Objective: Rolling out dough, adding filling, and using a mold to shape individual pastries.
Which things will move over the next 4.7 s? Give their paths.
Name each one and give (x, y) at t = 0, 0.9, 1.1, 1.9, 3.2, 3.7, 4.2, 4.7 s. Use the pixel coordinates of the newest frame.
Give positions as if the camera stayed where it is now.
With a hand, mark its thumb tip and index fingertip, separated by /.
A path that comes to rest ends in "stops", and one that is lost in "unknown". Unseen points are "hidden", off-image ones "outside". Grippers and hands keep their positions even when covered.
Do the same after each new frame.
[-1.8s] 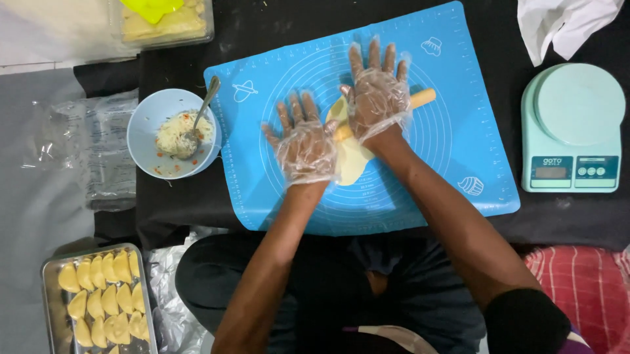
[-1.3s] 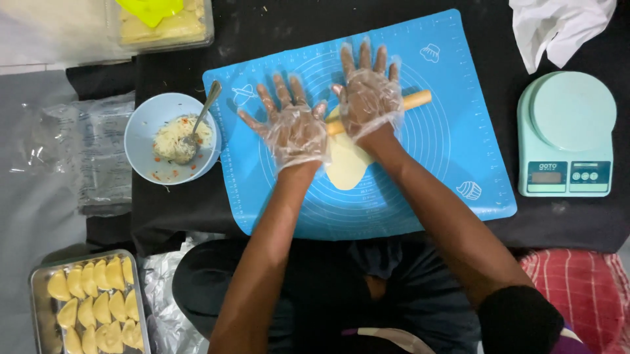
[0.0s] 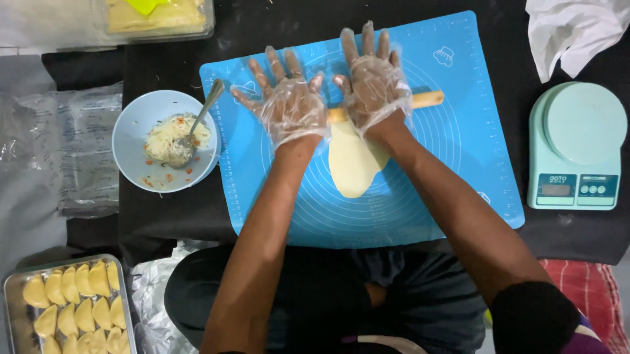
wooden rolling pin: (360, 112) (363, 98) (366, 106) (361, 128) (352, 96) (357, 93) (369, 121) (373, 130)
left hand: (317, 74)/(289, 53) (322, 51)/(292, 22) (327, 68)/(301, 36) (326, 108)/(315, 74) (304, 54)/(284, 25) (311, 36)/(281, 25) (340, 78)/(319, 53) (348, 104)/(339, 62)
right hand: (337, 75)/(347, 34) (359, 63)/(372, 11) (363, 79)/(372, 35) (361, 105)/(364, 62) (358, 41)/outside (375, 95)/(377, 60) (394, 126)/(395, 108) (348, 133)/(370, 70)

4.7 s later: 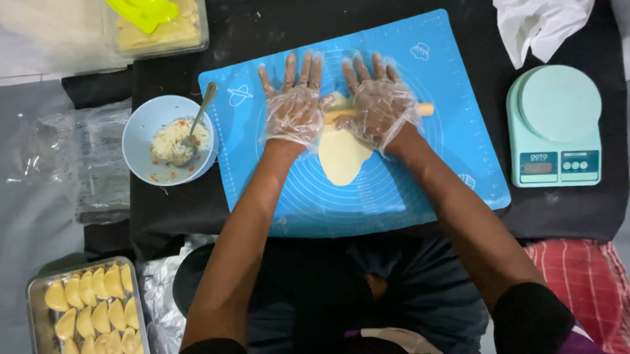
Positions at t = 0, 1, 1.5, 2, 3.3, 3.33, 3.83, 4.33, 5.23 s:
wooden rolling pin: (354, 117) (355, 145) (357, 146) (359, 148) (356, 151) (356, 154) (355, 157) (358, 169) (352, 138)
left hand: (330, 96)/(318, 59) (335, 159)/(319, 117) (330, 162)/(320, 122) (334, 159)/(322, 125) (332, 165)/(316, 124) (333, 170)/(317, 129) (333, 174)/(318, 133) (339, 192)/(321, 149) (317, 141)/(314, 124)
right hand: (331, 121)/(346, 63) (338, 191)/(355, 113) (346, 183)/(350, 111) (353, 191)/(359, 112) (348, 178)/(361, 107) (347, 185)/(361, 112) (345, 198)/(365, 118) (349, 213)/(367, 136) (351, 148)/(366, 107)

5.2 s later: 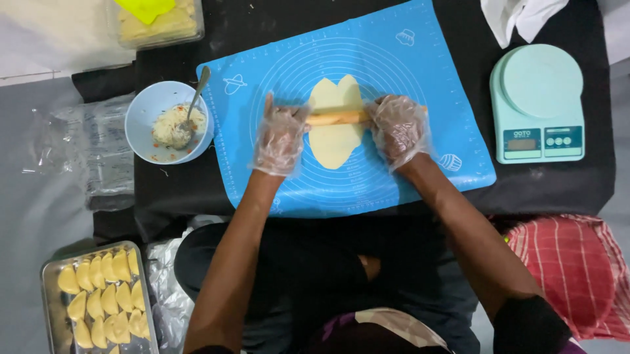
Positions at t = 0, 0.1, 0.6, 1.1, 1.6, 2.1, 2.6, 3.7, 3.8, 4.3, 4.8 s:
wooden rolling pin: (345, 117) (345, 114) (350, 128) (349, 133) (348, 160) (348, 182) (360, 117) (363, 130) (362, 126) (365, 127) (367, 143)
left hand: (312, 124)/(309, 107) (316, 115)/(311, 97) (331, 131)/(311, 88) (322, 135)/(304, 96) (313, 181)/(302, 142) (308, 195)/(307, 167) (312, 130)/(305, 119) (335, 130)/(311, 96) (332, 117)/(309, 83) (334, 137)/(314, 100) (344, 165)/(318, 122)
right hand: (342, 124)/(355, 84) (341, 120)/(356, 80) (332, 159)/(351, 91) (328, 158)/(355, 93) (329, 212)/(344, 139) (349, 210)/(352, 175) (371, 118)/(367, 104) (353, 149)/(367, 82) (343, 131)/(366, 67) (353, 164)/(365, 86) (353, 189)/(363, 104)

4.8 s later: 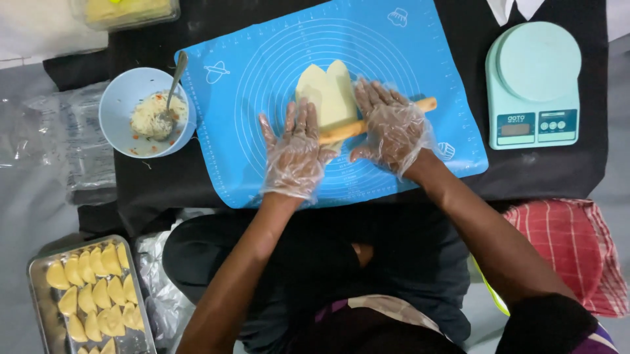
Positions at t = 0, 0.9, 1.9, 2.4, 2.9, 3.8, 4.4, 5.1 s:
wooden rolling pin: (359, 127) (367, 153) (351, 110) (350, 98) (354, 90) (357, 151) (362, 172) (369, 180)
left hand: (337, 150)/(310, 106) (322, 167)/(294, 132) (315, 74)/(288, 48) (311, 51)/(282, 26) (314, 40)/(284, 12) (333, 170)/(306, 126) (334, 209)/(317, 167) (319, 200)/(324, 175)
right hand: (346, 175)/(356, 86) (374, 164)/(370, 132) (337, 81)/(343, 40) (336, 53)/(354, 8) (342, 46)/outside (333, 192)/(352, 128) (354, 208)/(359, 160) (376, 182)/(373, 152)

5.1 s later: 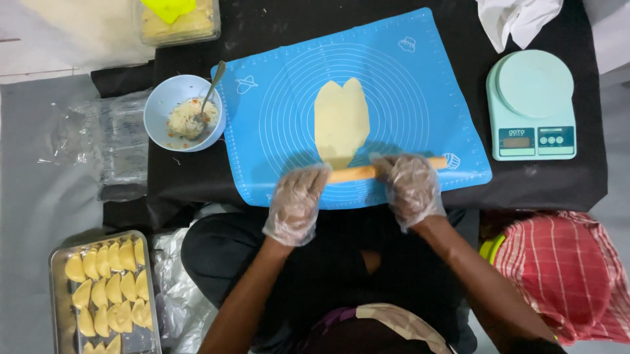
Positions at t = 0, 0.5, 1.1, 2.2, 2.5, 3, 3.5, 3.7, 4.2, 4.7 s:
wooden rolling pin: (369, 172) (368, 143) (356, 89) (409, 90) (405, 85) stops
lime green pastry mold: (168, 8) (168, 8) (168, 8) (168, 8) (168, 8) (157, 19) (240, 61) (266, 140) (272, 148) (274, 146)
left hand: (323, 191)/(328, 165) (333, 163)/(326, 127) (325, 42)/(303, 28) (212, 135)/(215, 121) (72, 148)/(66, 124) (91, 130)/(83, 112) (145, 127)/(104, 93) (227, 135)/(212, 113) (259, 137)/(244, 128) (274, 135)/(260, 115)
right hand: (375, 174)/(373, 146) (357, 152)/(362, 114) (341, 31)/outside (377, 89)/(390, 65) (195, 52)/(173, 11) (143, 17)/(137, 1) (229, 29)/(230, 31) (267, 105)/(272, 92) (322, 92)/(320, 88) (348, 92)/(342, 79)

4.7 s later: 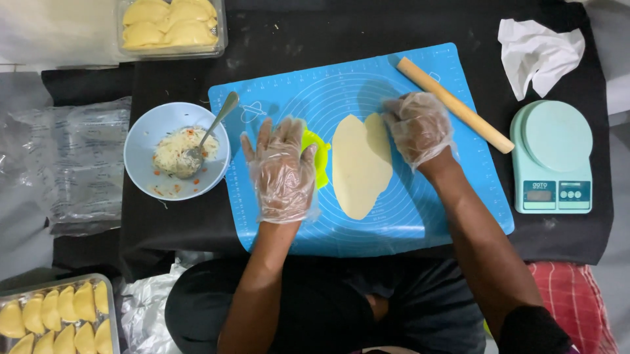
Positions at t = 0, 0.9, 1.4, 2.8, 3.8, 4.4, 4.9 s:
wooden rolling pin: (456, 105) (424, 143) (425, 131) (415, 127) (414, 117) (413, 109) (440, 99)
left hand: (315, 147)/(300, 124) (378, 104)/(369, 77) (385, 82)/(363, 52) (373, 77)/(355, 50) (369, 61)/(353, 34) (374, 46)/(357, 12) (355, 188)/(363, 184)
right hand: (397, 106)/(394, 92) (412, 118)/(408, 108) (394, 105)/(409, 70) (376, 100)/(395, 61) (380, 85)/(396, 46) (379, 70)/(405, 28) (428, 107)/(437, 80)

